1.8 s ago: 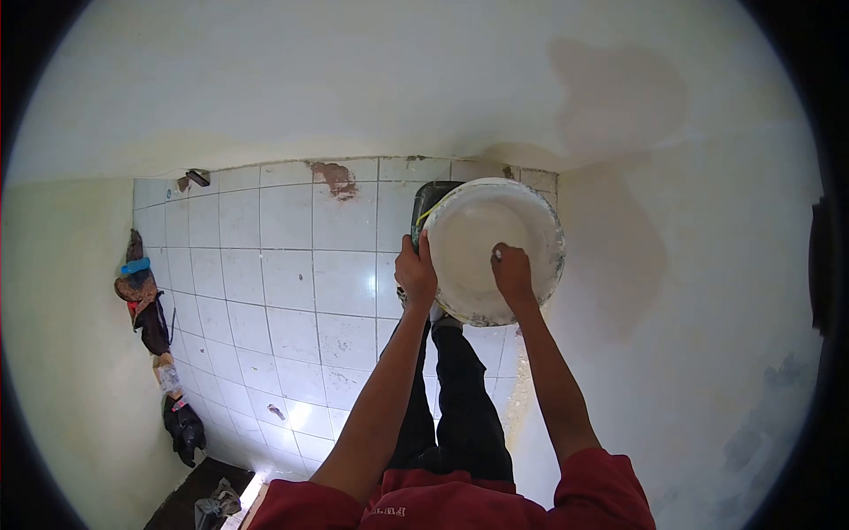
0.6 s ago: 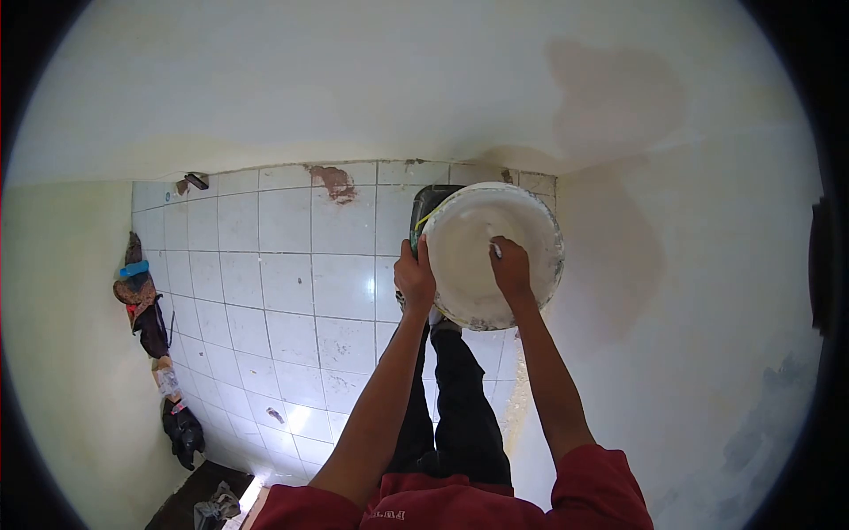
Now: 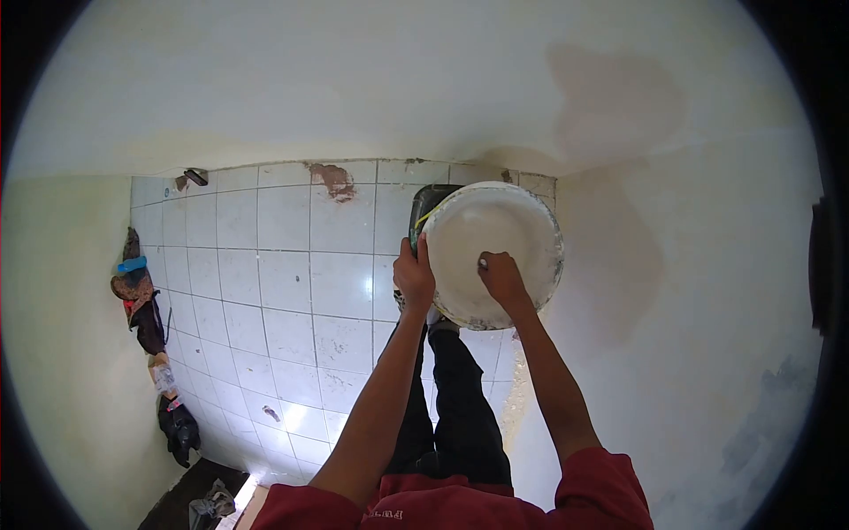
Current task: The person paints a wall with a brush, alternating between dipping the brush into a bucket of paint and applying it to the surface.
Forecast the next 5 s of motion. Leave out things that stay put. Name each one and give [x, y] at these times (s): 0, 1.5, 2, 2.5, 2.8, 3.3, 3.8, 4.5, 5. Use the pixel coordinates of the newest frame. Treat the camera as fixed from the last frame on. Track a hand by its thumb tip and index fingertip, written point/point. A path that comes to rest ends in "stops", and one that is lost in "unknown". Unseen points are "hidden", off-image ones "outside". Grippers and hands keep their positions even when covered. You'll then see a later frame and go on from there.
paintbrush with blue and white handle: [483, 262] [477, 259] [493, 276] [485, 284] [482, 280] [477, 274] [478, 273] [493, 282] [486, 280]
right hand: [481, 266]/[482, 260] [475, 261]/[476, 260] [495, 274]/[494, 275] [483, 280]/[483, 282] [480, 277]/[479, 279] [474, 273]/[474, 276] [475, 277]/[479, 273] [496, 279]/[497, 282] [484, 275]/[486, 279]

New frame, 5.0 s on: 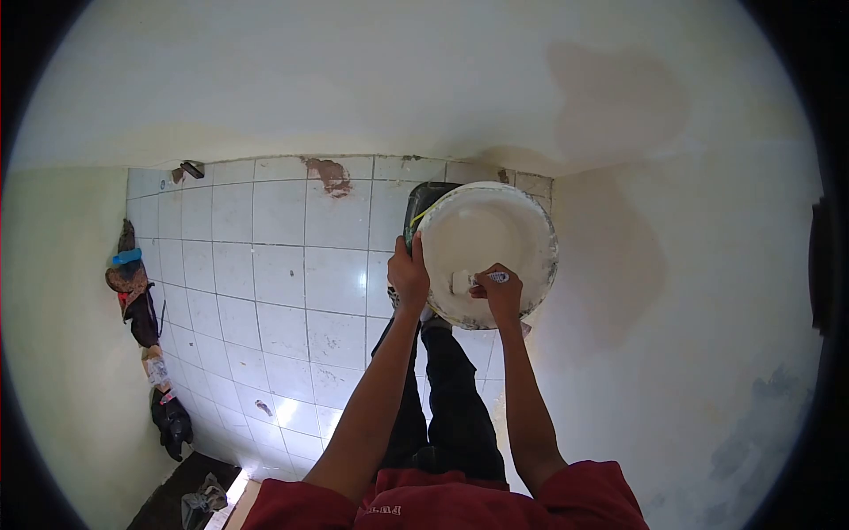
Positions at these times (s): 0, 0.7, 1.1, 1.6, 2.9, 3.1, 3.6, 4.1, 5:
paintbrush with blue and white handle: [480, 280] [467, 274] [464, 273] [493, 258] [466, 272] [480, 268] [484, 284] [473, 268] [478, 277]
right hand: [478, 275]/[480, 278] [462, 275]/[465, 276] [460, 277]/[463, 276] [494, 266]/[499, 258] [461, 272]/[472, 276] [476, 265]/[479, 268] [486, 281]/[489, 285] [472, 265]/[476, 266] [479, 281]/[479, 276]

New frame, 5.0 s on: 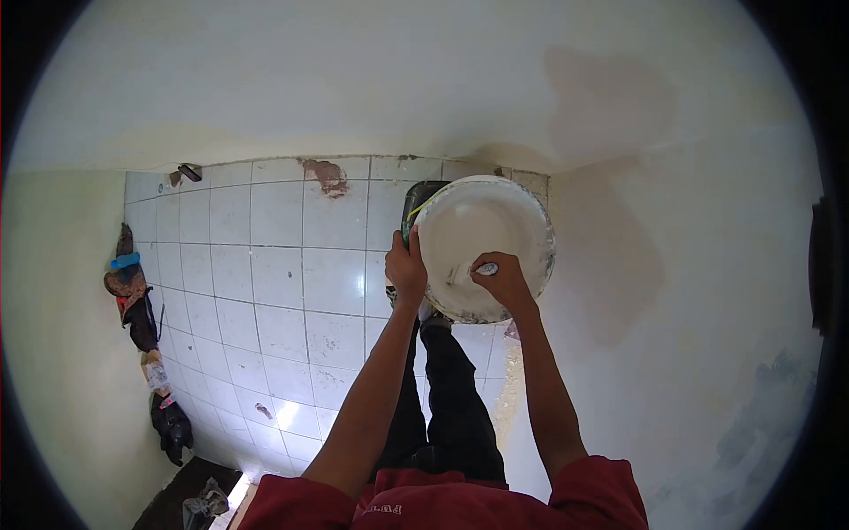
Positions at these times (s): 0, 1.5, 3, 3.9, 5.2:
paintbrush with blue and white handle: [475, 270] [492, 288] hidden hidden hidden
left hand: [414, 228]/[410, 244] [415, 239]/[399, 229] [784, 218]/[773, 218] [783, 256]/[774, 254] [787, 241]/[778, 242]
right hand: [476, 274]/[477, 269] [491, 297]/[497, 291] unknown

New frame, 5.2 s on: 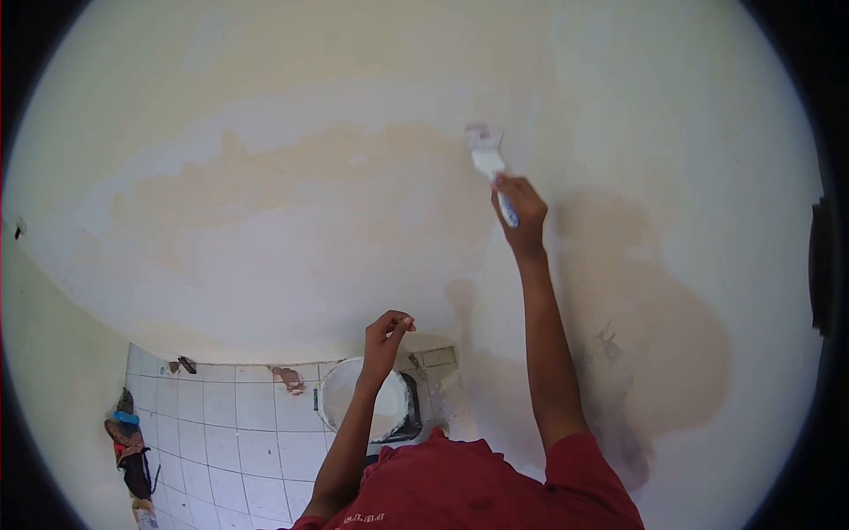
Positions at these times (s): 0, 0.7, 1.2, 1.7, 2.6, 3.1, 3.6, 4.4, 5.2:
paintbrush with blue and white handle: [494, 172] [497, 129] [454, 212] [452, 155] [432, 137] [418, 244] [406, 174] [391, 155] [359, 168]
left hand: [408, 319]/[412, 322] [404, 319]/[409, 321] [398, 316]/[402, 319] [381, 316]/[386, 318] [392, 312]/[396, 312] [391, 316]/[394, 317] [381, 321]/[385, 321] [367, 311]/[371, 312] [304, 313]/[310, 314]
right hand: [496, 190]/[496, 182] [494, 152]/[490, 140] [458, 223]/[452, 216] [459, 179]/[452, 165] [438, 159]/[429, 147] [425, 261]/[420, 255] [415, 187]/[409, 183] [398, 178]/[391, 170] [365, 190]/[359, 182]

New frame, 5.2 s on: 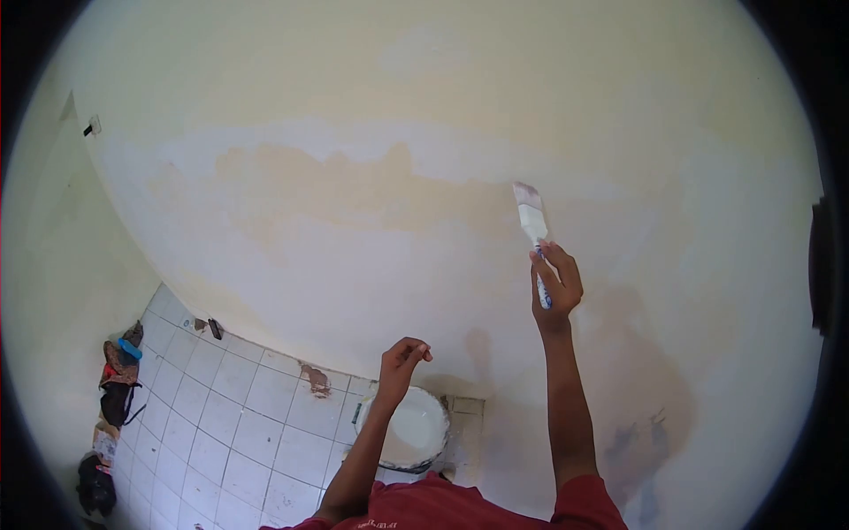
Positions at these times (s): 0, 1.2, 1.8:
paintbrush with blue and white handle: [536, 240] [469, 282] [511, 241]
left hand: [422, 345]/[426, 346] [340, 318]/[346, 348] [392, 335]/[420, 360]
right hand: [533, 260]/[534, 253] [470, 303]/[466, 292] [510, 267]/[507, 255]

